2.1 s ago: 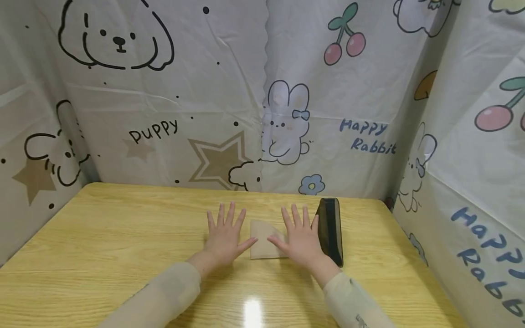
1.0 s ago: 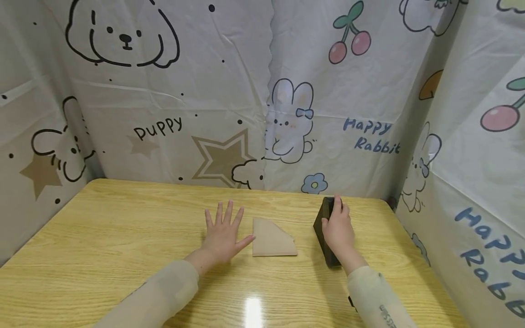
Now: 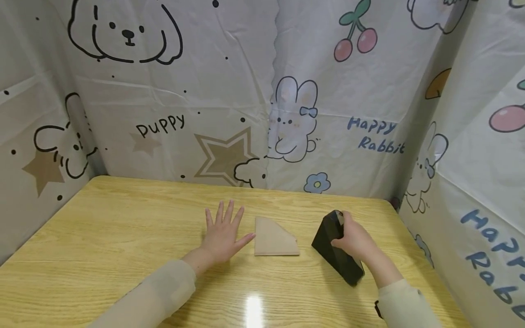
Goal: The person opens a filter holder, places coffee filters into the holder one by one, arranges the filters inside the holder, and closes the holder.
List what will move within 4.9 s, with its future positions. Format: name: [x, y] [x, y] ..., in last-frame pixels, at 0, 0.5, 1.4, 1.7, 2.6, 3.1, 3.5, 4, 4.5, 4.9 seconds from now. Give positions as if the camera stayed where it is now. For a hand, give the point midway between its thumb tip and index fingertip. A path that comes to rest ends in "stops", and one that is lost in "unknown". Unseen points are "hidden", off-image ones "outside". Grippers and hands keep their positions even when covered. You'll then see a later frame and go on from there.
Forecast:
black filter holder with translucent lid: [335, 249] [325, 262] [281, 259] [282, 258] [280, 257] [276, 255] [270, 252] [265, 250] stops
right hand: [329, 224] [316, 243] [271, 247] [265, 244] [263, 236] [271, 233] [280, 230] [284, 227] stops

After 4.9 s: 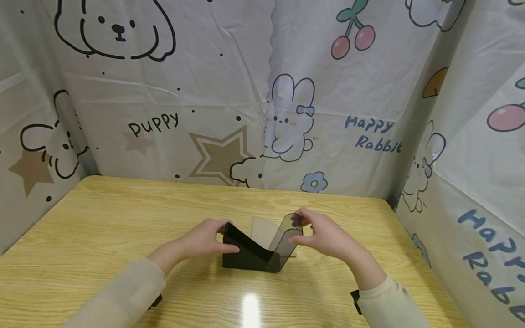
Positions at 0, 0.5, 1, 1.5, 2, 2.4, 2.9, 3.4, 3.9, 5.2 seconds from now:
brown paper coffee filter: [265, 231] [265, 231] [265, 231] [265, 231] [265, 231] [265, 231] [271, 231] [279, 231] [297, 233] [327, 250]
right hand: [283, 229] [284, 229] [287, 227] [293, 229] [304, 236] [306, 239] [286, 259] [290, 260] [307, 260] [337, 266]

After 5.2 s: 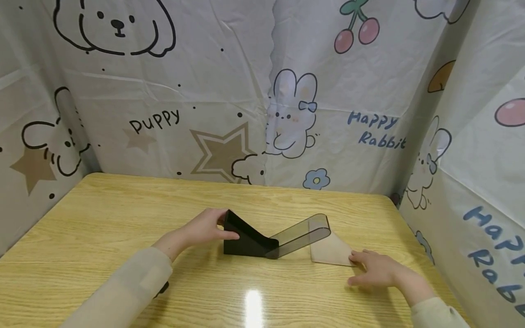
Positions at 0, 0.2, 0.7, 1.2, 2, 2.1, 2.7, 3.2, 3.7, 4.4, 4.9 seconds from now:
brown paper coffee filter: [330, 249] [330, 249] [328, 250] [331, 248] [344, 241] [347, 237] [360, 216] [361, 205] [351, 196] [312, 191] [285, 200]
right hand: [339, 264] [338, 256] [328, 237] [334, 240] [348, 233] [350, 230] [365, 211] [366, 201] [358, 195] [320, 188] [293, 197]

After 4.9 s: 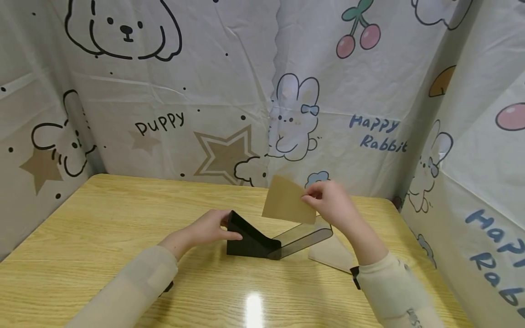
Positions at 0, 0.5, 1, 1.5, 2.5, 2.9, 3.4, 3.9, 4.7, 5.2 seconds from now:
brown paper coffee filter: [287, 201] [274, 211] [268, 215] [263, 222] [254, 229] [253, 231] [251, 231] [255, 231] stops
right hand: [295, 198] [281, 207] [275, 212] [267, 218] [258, 227] [257, 228] [254, 228] [295, 202] [325, 244] [333, 239]

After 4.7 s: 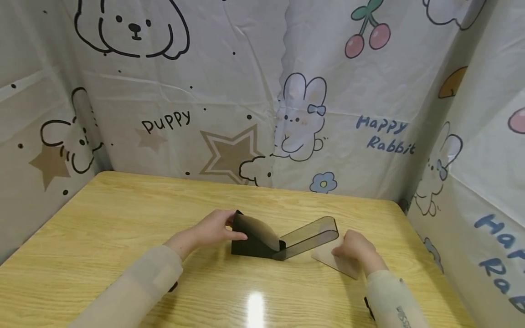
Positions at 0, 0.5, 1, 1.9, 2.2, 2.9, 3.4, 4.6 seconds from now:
brown paper coffee filter: [336, 257] [338, 253] [342, 244] [353, 230] [355, 227] [352, 206] [344, 195] [289, 205]
right hand: [330, 246] [338, 241] [344, 234] [351, 221] [355, 217] [358, 202] [351, 191] [300, 198]

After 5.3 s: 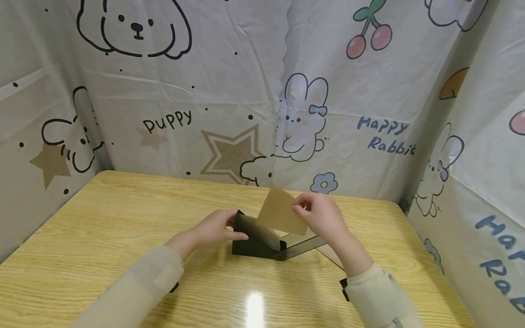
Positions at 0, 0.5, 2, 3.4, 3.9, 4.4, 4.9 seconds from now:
brown paper coffee filter: [281, 213] [273, 218] [262, 227] [258, 230] [256, 230] [262, 231] [262, 231]
right hand: [286, 207] [276, 212] [262, 223] [261, 230] [259, 222] [296, 199] [333, 211]

